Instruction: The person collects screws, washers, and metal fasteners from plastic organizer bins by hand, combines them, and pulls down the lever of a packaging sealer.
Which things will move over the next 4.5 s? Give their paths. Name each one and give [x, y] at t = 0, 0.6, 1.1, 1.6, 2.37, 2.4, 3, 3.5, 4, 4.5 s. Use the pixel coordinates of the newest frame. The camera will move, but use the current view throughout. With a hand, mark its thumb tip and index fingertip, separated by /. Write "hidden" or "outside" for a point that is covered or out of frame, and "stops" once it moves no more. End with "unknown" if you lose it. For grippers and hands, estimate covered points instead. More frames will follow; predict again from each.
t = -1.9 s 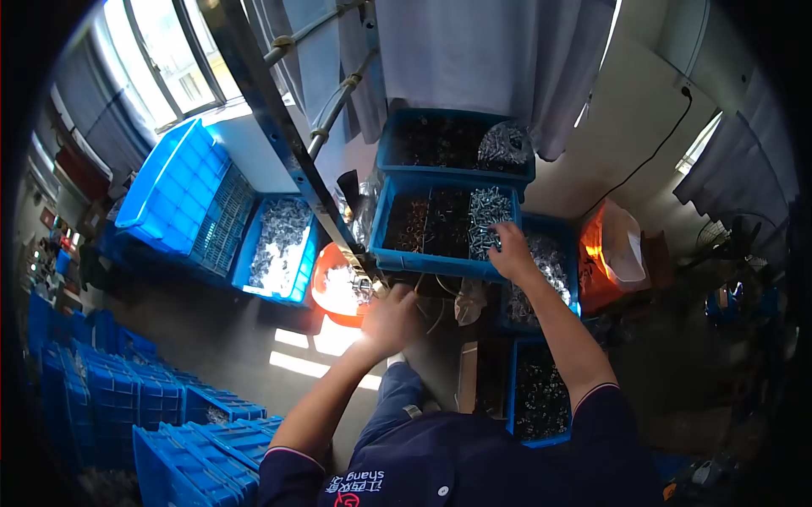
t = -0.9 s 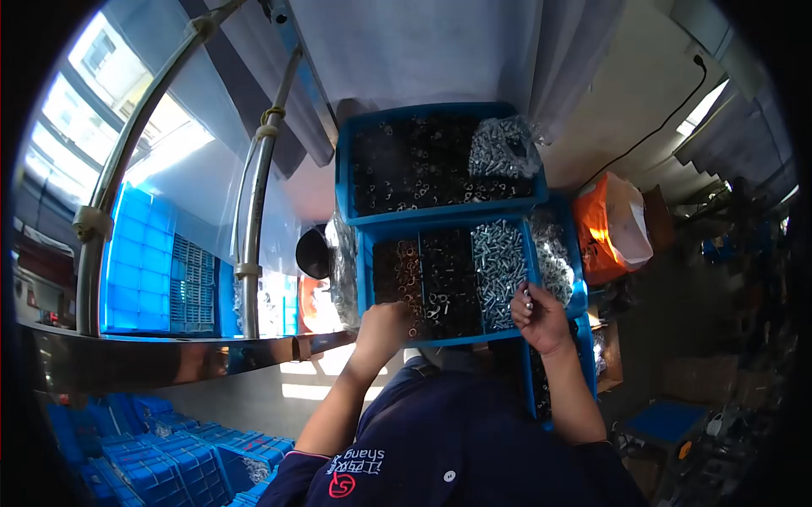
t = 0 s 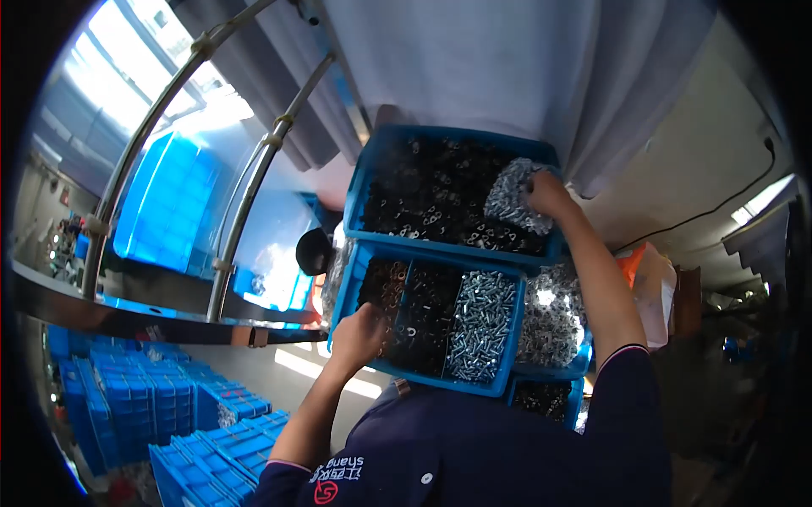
handful of screws and black fasteners: [547, 222] [548, 236] [502, 242] [448, 251] [465, 348] [464, 349] [293, 252] hidden hidden hidden
left hand: [382, 320]/[376, 316] [380, 280]/[378, 281] [365, 305]/[363, 307] [385, 281]/[385, 285] [436, 353]/[446, 342] [429, 352]/[438, 341] [322, 370]/[313, 343] [327, 363]/[318, 334] [377, 320]/[380, 317] [363, 315]/[368, 315]
right hand: [527, 196]/[532, 192] [556, 219]/[544, 227] [427, 198]/[425, 193] [452, 232]/[450, 249] [470, 330]/[459, 330] [468, 330]/[458, 331] [280, 233]/[292, 237] [480, 311]/[478, 287] [478, 358]/[474, 347] [481, 346]/[476, 356]

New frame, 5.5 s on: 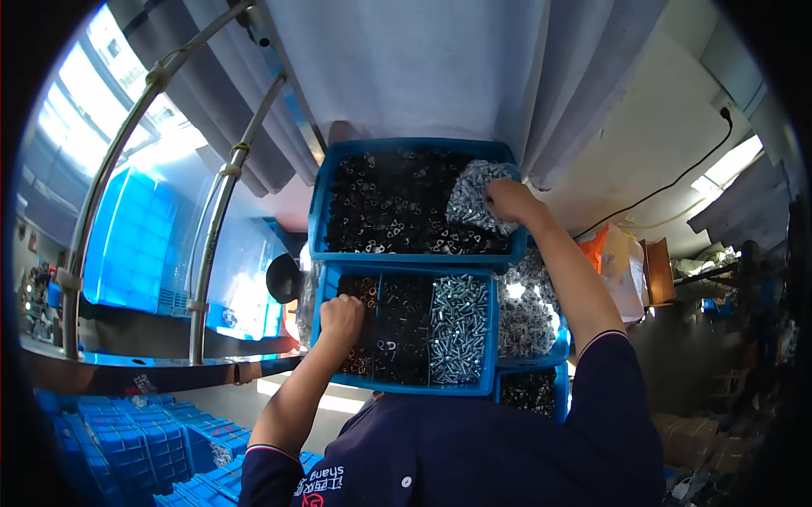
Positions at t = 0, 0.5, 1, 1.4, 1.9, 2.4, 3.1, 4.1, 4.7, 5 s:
handful of screws and black fasteners: [509, 252] [526, 203] [476, 227] [434, 248] [431, 354] [305, 284] hidden hidden hidden hidden
small bunch of copper washers: hidden hidden hidden hidden hidden hidden hidden [337, 342] [350, 340] [367, 316]
left hand: [350, 306]/[349, 309] [354, 348]/[355, 346] [356, 387]/[356, 383] [348, 380]/[344, 375] [424, 355]/[431, 340] [310, 396]/[308, 386] [314, 386]/[298, 364] [334, 335]/[345, 330] [352, 338]/[356, 339] [373, 320]/[372, 319]
right hand: [492, 204]/[492, 202] [519, 198]/[512, 200] [412, 240]/[421, 228] [429, 230]/[426, 241] [432, 326]/[420, 325] [294, 260]/[290, 276] [419, 317]/[420, 300] [445, 358]/[452, 350] stops

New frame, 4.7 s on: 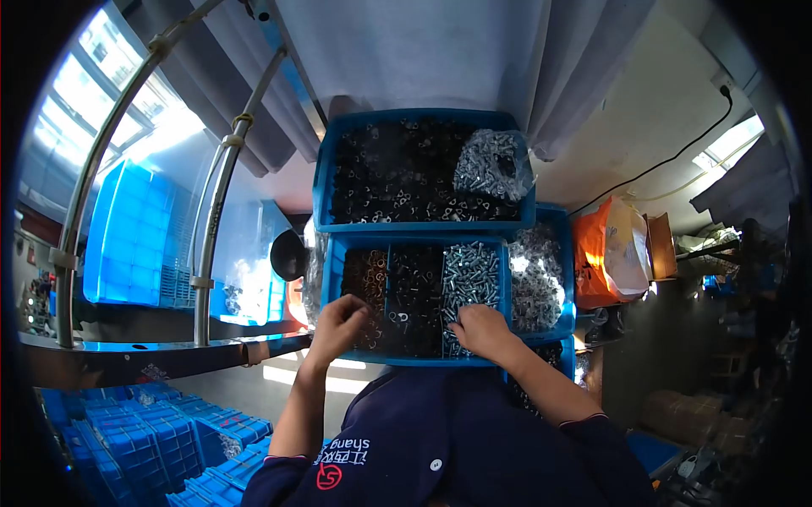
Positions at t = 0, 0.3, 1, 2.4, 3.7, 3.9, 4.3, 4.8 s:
handful of screws and black fasteners: [457, 322] [460, 320] [452, 302] [410, 197] [487, 274] [460, 319] [450, 328] [343, 265]
small bunch of copper washers: [362, 313] [378, 287] [365, 309] [352, 344] hidden hidden hidden hidden
left hand: [364, 311]/[368, 312] [385, 292]/[383, 291] [370, 307]/[370, 314] [353, 339]/[356, 344] [409, 351]/[403, 349] [445, 339]/[450, 329] [434, 328]/[447, 316] [325, 379]/[325, 372]
right hand: [453, 327]/[466, 326] [455, 325]/[466, 324] [453, 306]/[449, 299] [409, 203]/[417, 207] [492, 255]/[481, 256] [463, 296]/[445, 296] [458, 307]/[445, 306] [340, 241]/[326, 251]

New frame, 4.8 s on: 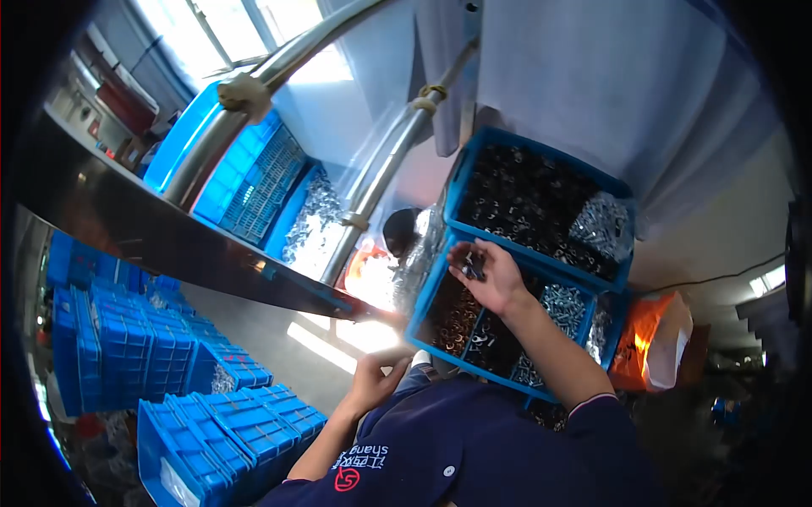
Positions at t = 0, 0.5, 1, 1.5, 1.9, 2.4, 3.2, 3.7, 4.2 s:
handful of screws and black fasteners: hidden hidden hidden hidden [541, 358] [534, 361] [598, 282] [632, 227] [628, 238]
left hand: [408, 362]/[410, 356] [392, 346]/[396, 310] [418, 352]/[423, 330] [453, 323]/[449, 322] [465, 314]/[469, 318] [498, 327]/[476, 326] [475, 334]/[468, 348] [490, 335]/[479, 349] [496, 347]/[482, 357]
right hand: [478, 241]/[463, 245] [500, 185]/[475, 190] [538, 361]/[536, 341] [531, 365]/[532, 358] [537, 361]/[536, 359] [528, 367]/[535, 363] [512, 216]/[519, 213] [629, 219]/[626, 224] [624, 228]/[616, 232]

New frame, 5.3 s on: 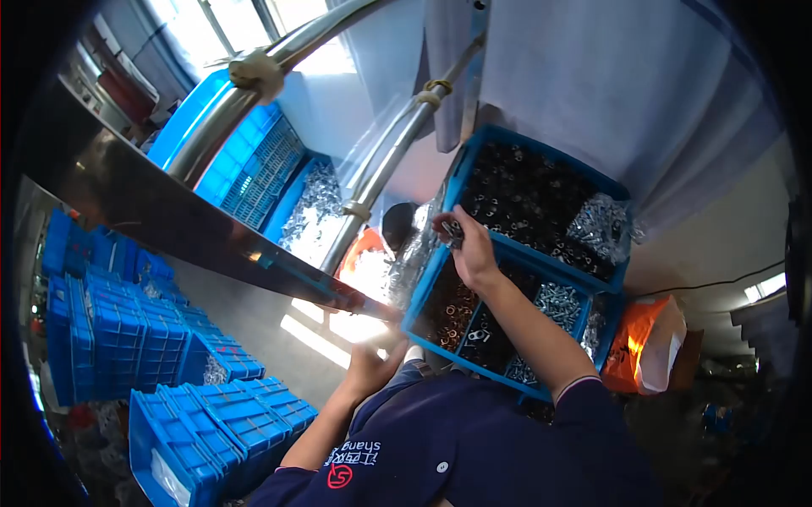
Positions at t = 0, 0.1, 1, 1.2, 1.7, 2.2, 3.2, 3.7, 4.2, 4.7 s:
handful of screws and black fasteners: [452, 231] [408, 219] hidden hidden hidden hidden hidden hidden hidden hidden
handful of screws and black fasteners: hidden hidden hidden hidden [565, 359] [617, 224] [635, 242] [535, 226] [564, 239] [539, 326]
left hand: [404, 345]/[404, 339] [396, 345]/[396, 337] [417, 340]/[423, 323] [447, 317]/[456, 309] [458, 322]/[454, 319] [475, 342]/[466, 334] [475, 343]/[474, 331] [487, 358]/[485, 344] [468, 346]/[466, 330] [534, 322]/[547, 317]
right hand: [459, 209]/[439, 221] [409, 203]/[403, 214] [557, 320]/[557, 298] [547, 322]/[543, 303] [569, 347]/[566, 344] [615, 226]/[618, 226] [636, 234]/[631, 241] [534, 226]/[533, 220] [564, 230]/[553, 236] [553, 302]/[541, 302]

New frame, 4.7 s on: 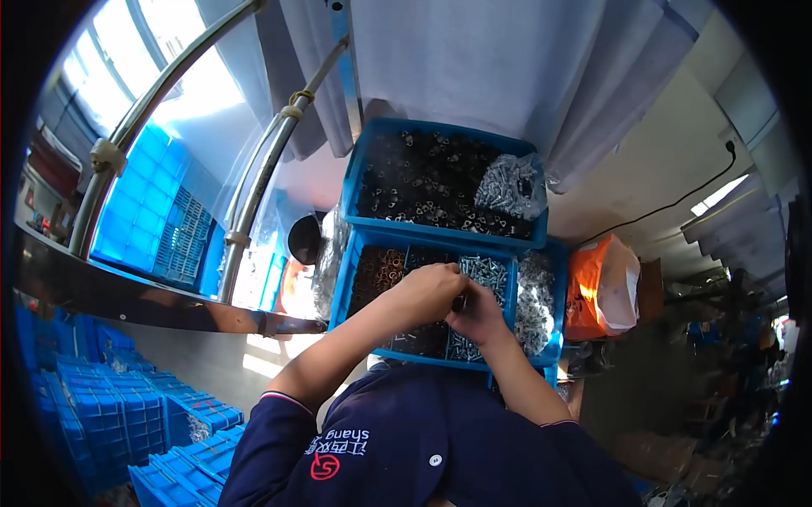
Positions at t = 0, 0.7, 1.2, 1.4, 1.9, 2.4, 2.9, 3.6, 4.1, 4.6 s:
handful of screws and black fasteners: [459, 302] [312, 230] hidden hidden hidden hidden hidden hidden hidden hidden
handful of screws and black fasteners: hidden hidden hidden hidden hidden [489, 328] [535, 181] [522, 255] [463, 302] hidden
left hand: [451, 299]/[464, 290] [324, 354]/[323, 342] [322, 352]/[317, 315] [326, 349]/[313, 322] [377, 314]/[374, 315] [372, 315]/[378, 309] [423, 312]/[403, 307] [410, 323]/[398, 317] [452, 325]/[466, 306] [378, 341]/[375, 333]
right hand: [468, 274]/[454, 278] [297, 215]/[300, 228] [420, 180]/[403, 186] [473, 276]/[470, 258] [475, 313]/[475, 305] [489, 326]/[484, 314] [530, 184]/[536, 185] [533, 247]/[519, 250] [460, 278]/[443, 283] [423, 203]/[425, 200]

